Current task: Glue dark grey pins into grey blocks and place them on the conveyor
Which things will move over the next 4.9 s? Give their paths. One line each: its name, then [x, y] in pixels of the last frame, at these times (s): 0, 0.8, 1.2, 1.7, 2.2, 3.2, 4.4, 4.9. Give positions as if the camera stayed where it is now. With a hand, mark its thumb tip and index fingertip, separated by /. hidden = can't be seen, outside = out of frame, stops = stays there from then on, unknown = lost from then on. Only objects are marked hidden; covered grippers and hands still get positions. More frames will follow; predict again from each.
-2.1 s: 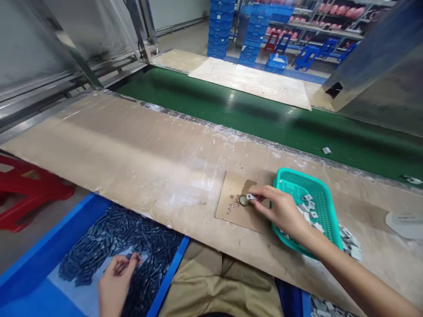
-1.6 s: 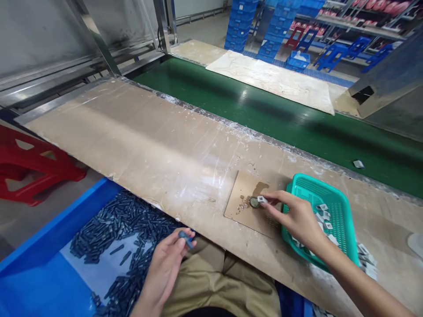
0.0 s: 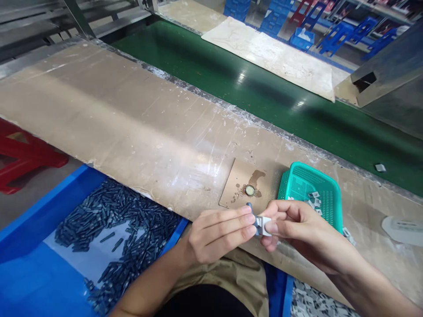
grey block: [264, 226] [265, 225] [266, 200] [288, 234] [323, 271] [305, 253] [305, 236] [335, 138]
dark grey pin: [251, 214] [254, 208] [257, 190] [278, 216] [321, 255] [304, 239] [295, 222] [320, 141]
left hand: [244, 232]/[258, 237] [254, 238]/[262, 235] [238, 196]/[250, 182] [266, 225]/[265, 213] [263, 251]/[262, 223] [314, 287]/[295, 210] [146, 216]/[136, 206] [152, 228]/[152, 215]
right hand: [263, 225]/[261, 226] [260, 228]/[256, 227] [261, 202]/[262, 199] [284, 237]/[270, 210] [338, 304]/[323, 253] [323, 281]/[308, 242] [321, 256]/[290, 215] [321, 140]/[318, 140]

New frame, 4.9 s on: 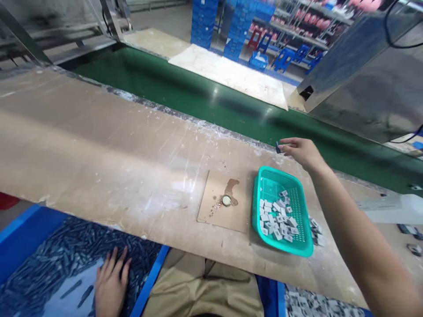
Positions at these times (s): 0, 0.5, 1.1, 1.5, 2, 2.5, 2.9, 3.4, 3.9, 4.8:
grey block: [280, 147] [291, 162] stops
grey block: hidden hidden hidden [269, 196] [231, 207] [215, 209] [210, 210] [196, 241] [198, 243] [275, 141]
dark grey pin: hidden hidden [91, 282] [109, 280] [163, 274] [169, 259] [168, 250] [205, 232] [208, 235] [271, 142]
right hand: [278, 146]/[277, 147] [286, 147]/[282, 147] [262, 204]/[259, 202] [266, 199]/[263, 189] [236, 201]/[231, 191] [230, 204]/[229, 200] [228, 205]/[229, 202] [229, 230]/[232, 223] [230, 241]/[231, 230] [277, 141]/[277, 140]

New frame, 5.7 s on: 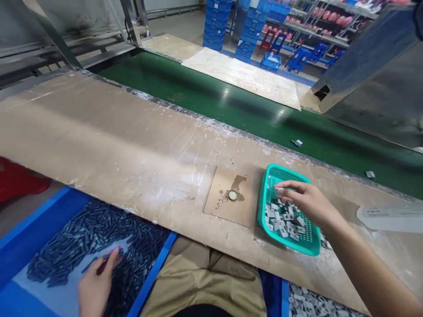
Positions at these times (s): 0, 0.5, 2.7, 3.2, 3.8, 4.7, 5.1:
grey block: [279, 190] [234, 195] [304, 143] stops
dark grey pin: [106, 262] [156, 244] hidden hidden hidden hidden hidden
grey block: hidden hidden hidden [281, 198] [265, 193] [232, 195] [235, 214]
dark grey pin: hidden hidden hidden hidden [136, 257] [199, 228] [234, 212]
left hand: [119, 249]/[119, 252] [159, 244]/[164, 238] unknown
right hand: [275, 189]/[272, 190] [239, 197]/[236, 190] [292, 147]/[290, 146] [281, 200]/[274, 198] [267, 193]/[263, 195] [239, 198]/[238, 191] [238, 219]/[244, 208]

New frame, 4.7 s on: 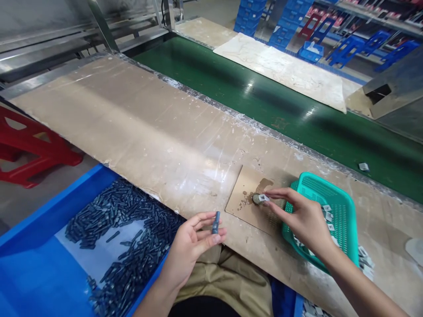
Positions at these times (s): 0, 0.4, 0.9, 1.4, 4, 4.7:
grey block: [263, 198] [269, 222] [260, 219] [255, 212] [391, 160] [391, 160]
dark grey pin: [216, 223] [253, 214] [256, 219] [254, 213] [385, 159] [385, 159]
grey block: hidden hidden hidden hidden [319, 210] [271, 195]
left hand: [223, 233]/[217, 215] [264, 234]/[251, 204] [254, 226]/[260, 210] [247, 217]/[257, 203] unknown
right hand: [268, 202]/[267, 195] [272, 227]/[276, 215] [263, 224]/[267, 215] [258, 221]/[260, 204] [321, 210]/[318, 209] [274, 197]/[265, 192]

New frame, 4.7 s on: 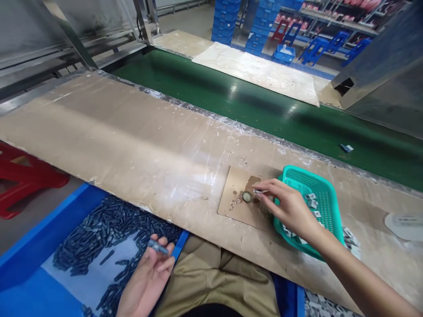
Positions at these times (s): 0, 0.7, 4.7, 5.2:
grey block: [257, 192] [250, 194] [375, 154] [375, 154]
dark grey pin: [158, 247] [197, 231] hidden hidden
left hand: [156, 245]/[152, 238] [204, 235]/[199, 217] unknown
right hand: [259, 194]/[251, 190] [253, 198]/[252, 188] [309, 226]/[301, 215] [337, 203]/[318, 194]

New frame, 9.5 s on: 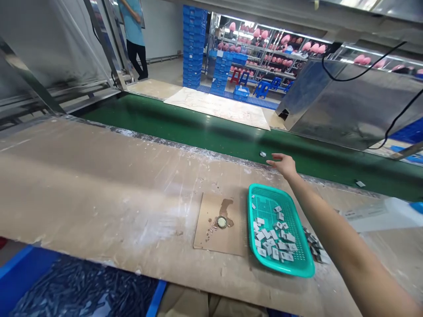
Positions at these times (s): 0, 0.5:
right hand: [267, 158]/[269, 157] [267, 210]/[262, 206]

